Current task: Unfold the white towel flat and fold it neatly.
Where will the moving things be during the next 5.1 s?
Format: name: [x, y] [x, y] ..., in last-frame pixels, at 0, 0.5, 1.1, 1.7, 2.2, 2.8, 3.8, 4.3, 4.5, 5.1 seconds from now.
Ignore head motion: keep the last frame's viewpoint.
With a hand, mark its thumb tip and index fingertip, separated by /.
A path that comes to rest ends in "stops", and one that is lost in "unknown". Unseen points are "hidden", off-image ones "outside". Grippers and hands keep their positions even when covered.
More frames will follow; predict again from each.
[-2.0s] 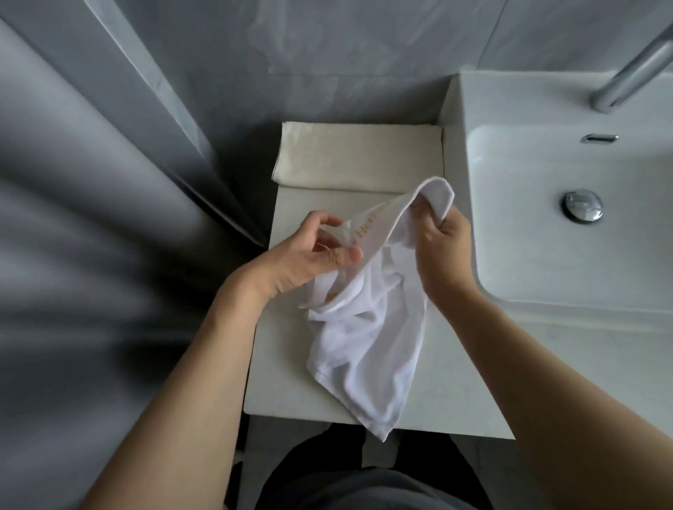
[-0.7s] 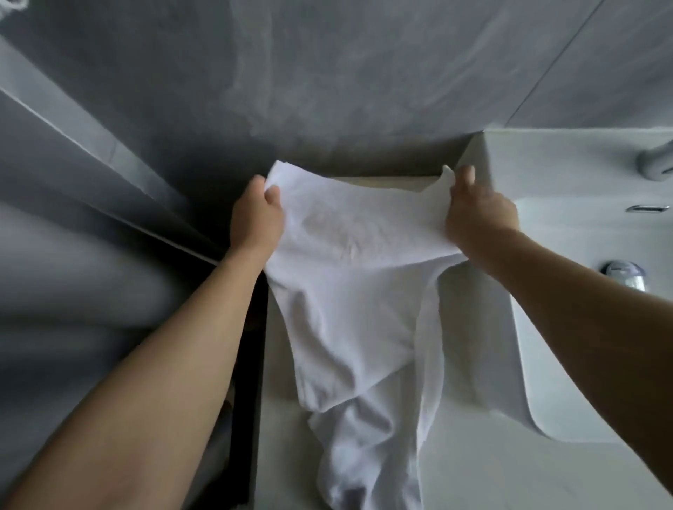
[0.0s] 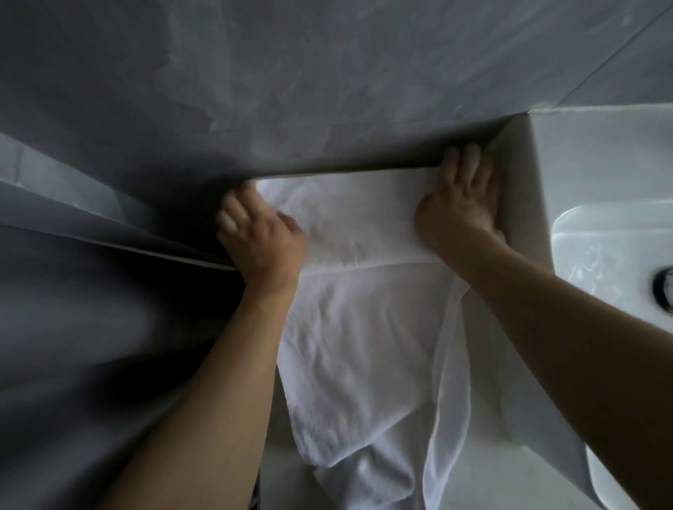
white towel: [368, 321] [369, 318] [374, 355] [382, 386] [381, 382] [387, 396] outside outside outside [414, 497]
left hand: [279, 216]/[253, 192] [334, 224]/[314, 187] [309, 371]/[311, 376] [257, 402]/[260, 400] [293, 450]/[285, 439] [299, 493]/[299, 493] outside outside outside outside
right hand: [433, 195]/[458, 148] [398, 218]/[420, 180] [439, 376]/[454, 349] [510, 410]/[494, 374] [454, 451]/[462, 434] outside outside outside outside outside

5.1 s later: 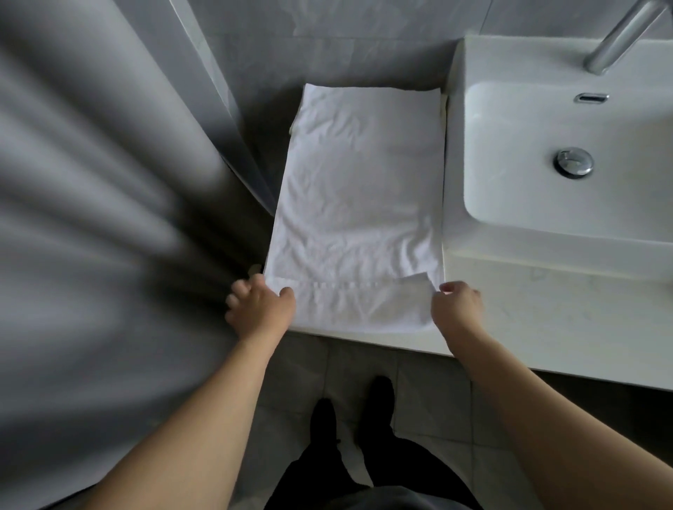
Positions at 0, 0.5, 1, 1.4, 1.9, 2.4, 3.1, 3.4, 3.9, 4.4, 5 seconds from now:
white towel: [363, 210] [365, 205] [364, 205] [360, 200] [360, 197] [358, 170] [370, 159] [373, 157] [375, 152] [369, 155] [369, 137]
left hand: [282, 292]/[264, 286] [343, 229]/[332, 204] [317, 226]/[302, 203] [315, 287]/[312, 269] [276, 257]/[273, 263] [272, 144]/[270, 144] [312, 88]/[312, 91] [313, 87]/[308, 96] [317, 85]/[309, 87] [352, 119]/[349, 100] [349, 137]/[344, 112]
right hand: [443, 300]/[435, 291] [385, 227]/[392, 204] [390, 235]/[407, 213] [376, 282]/[383, 257] [423, 260]/[417, 254] [440, 125]/[444, 123] [442, 92]/[449, 88] [440, 94]/[449, 89] [431, 88]/[441, 79] [392, 118]/[405, 99] [393, 132]/[407, 114]

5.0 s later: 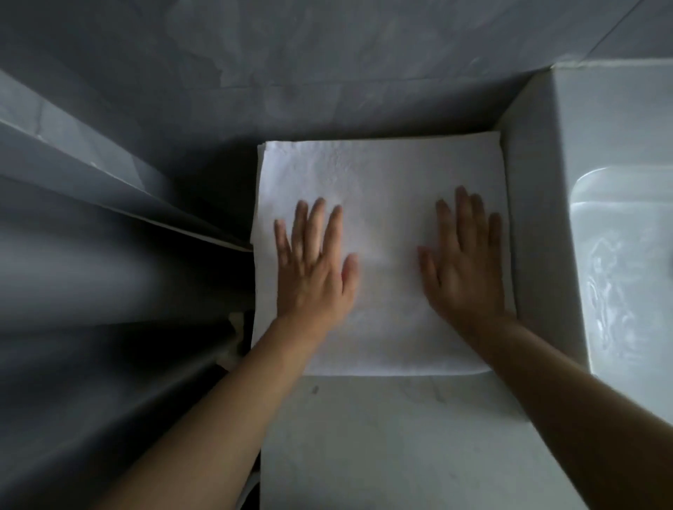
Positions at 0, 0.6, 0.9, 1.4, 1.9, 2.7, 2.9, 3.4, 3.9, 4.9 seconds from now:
white towel: [384, 252] [383, 241] [382, 254] [385, 261] [380, 239] [384, 200] [383, 199] [384, 201] [388, 198] [377, 198]
left hand: [351, 254]/[334, 208] [378, 315]/[366, 268] [319, 317]/[296, 271] [309, 367]/[325, 317] [252, 252]/[256, 262] [260, 151]/[258, 155] [262, 153]/[251, 151] [342, 182]/[339, 152] [351, 177]/[343, 132] [334, 191]/[308, 151]
right hand: [424, 245]/[442, 203] [413, 310]/[424, 267] [434, 320]/[450, 275] [435, 379]/[425, 326] [505, 268]/[502, 252] [513, 162]/[514, 149] [489, 145]/[500, 110] [461, 178]/[469, 141] [475, 135]/[475, 128] [418, 186]/[436, 144]

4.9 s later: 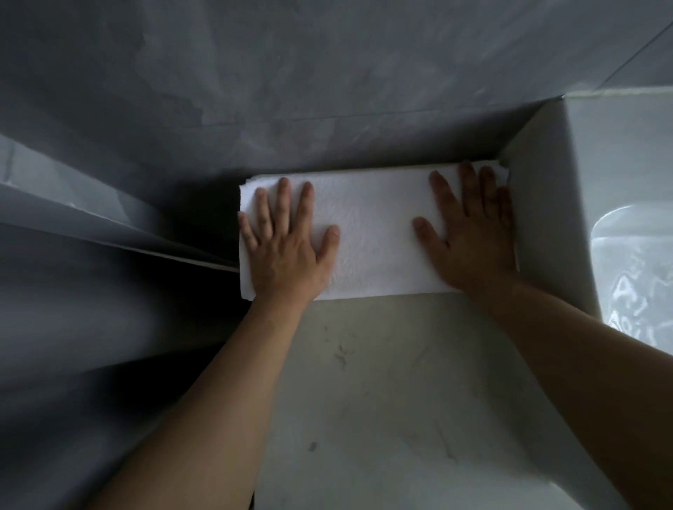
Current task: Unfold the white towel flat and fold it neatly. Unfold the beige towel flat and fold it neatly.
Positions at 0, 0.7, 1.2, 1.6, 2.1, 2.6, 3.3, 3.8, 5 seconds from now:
beige towel with red lettering: hidden hidden outside outside outside outside outside outside [395, 471]
left hand: [329, 227]/[301, 185] [428, 372]/[403, 314] outside outside outside outside unknown
right hand: [420, 221]/[438, 175] [556, 401]/[574, 333] outside outside outside outside outside unknown

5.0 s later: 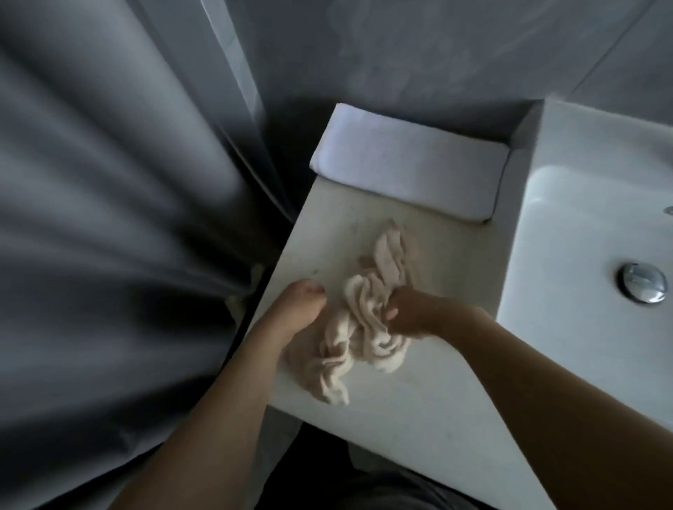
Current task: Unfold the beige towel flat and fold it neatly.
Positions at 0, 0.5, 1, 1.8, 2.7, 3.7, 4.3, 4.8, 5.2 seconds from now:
beige towel with red lettering: [360, 321] [367, 327] [360, 314] [366, 253] [388, 218] [378, 226] [380, 231] [388, 234] [389, 232]
left hand: [320, 302]/[326, 306] [366, 265]/[355, 263] [340, 277]/[369, 264] [296, 139]/[300, 143] [351, 113]/[341, 96] [297, 188]/[297, 190] [297, 199]/[287, 195] [386, 165]/[388, 138] [382, 170]/[376, 141]
right hand: [388, 320]/[385, 313] [406, 269]/[405, 274] [388, 209]/[390, 238] [489, 147]/[488, 168] [495, 151]/[513, 125] [448, 217]/[439, 208] [448, 251]/[460, 241] [442, 175]/[465, 149] [439, 192]/[467, 169]

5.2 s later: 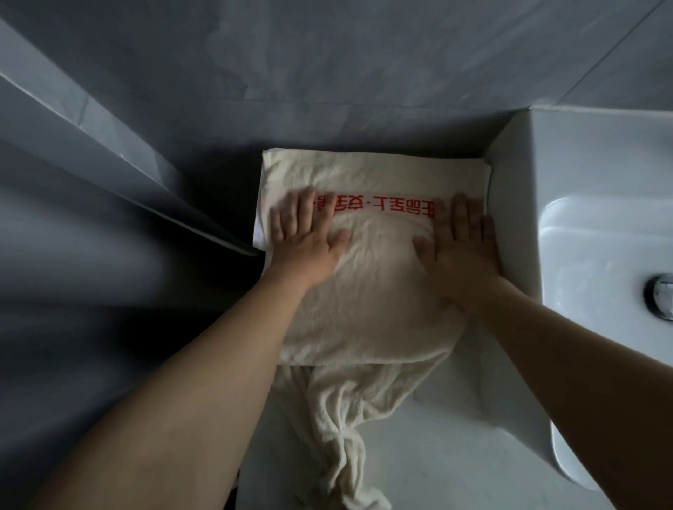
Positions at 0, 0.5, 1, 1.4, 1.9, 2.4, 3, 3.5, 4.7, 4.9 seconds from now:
beige towel with red lettering: [373, 294] [364, 310] [365, 319] [366, 359] [350, 421] [364, 491] [366, 482] [372, 416] [377, 340] [370, 341]
left hand: [346, 229]/[328, 190] [287, 378]/[259, 378] [275, 414]/[254, 408] [266, 451]/[274, 446] [269, 503]/[272, 485] outside outside [346, 456]/[337, 409] [470, 289]/[468, 255] [468, 299]/[465, 257]
right hand: [421, 238]/[445, 200] [404, 364]/[418, 349] [410, 401]/[410, 386] [411, 428]/[407, 423] outside outside outside [425, 481]/[430, 435] [448, 461]/[450, 406] [448, 462]/[448, 407]

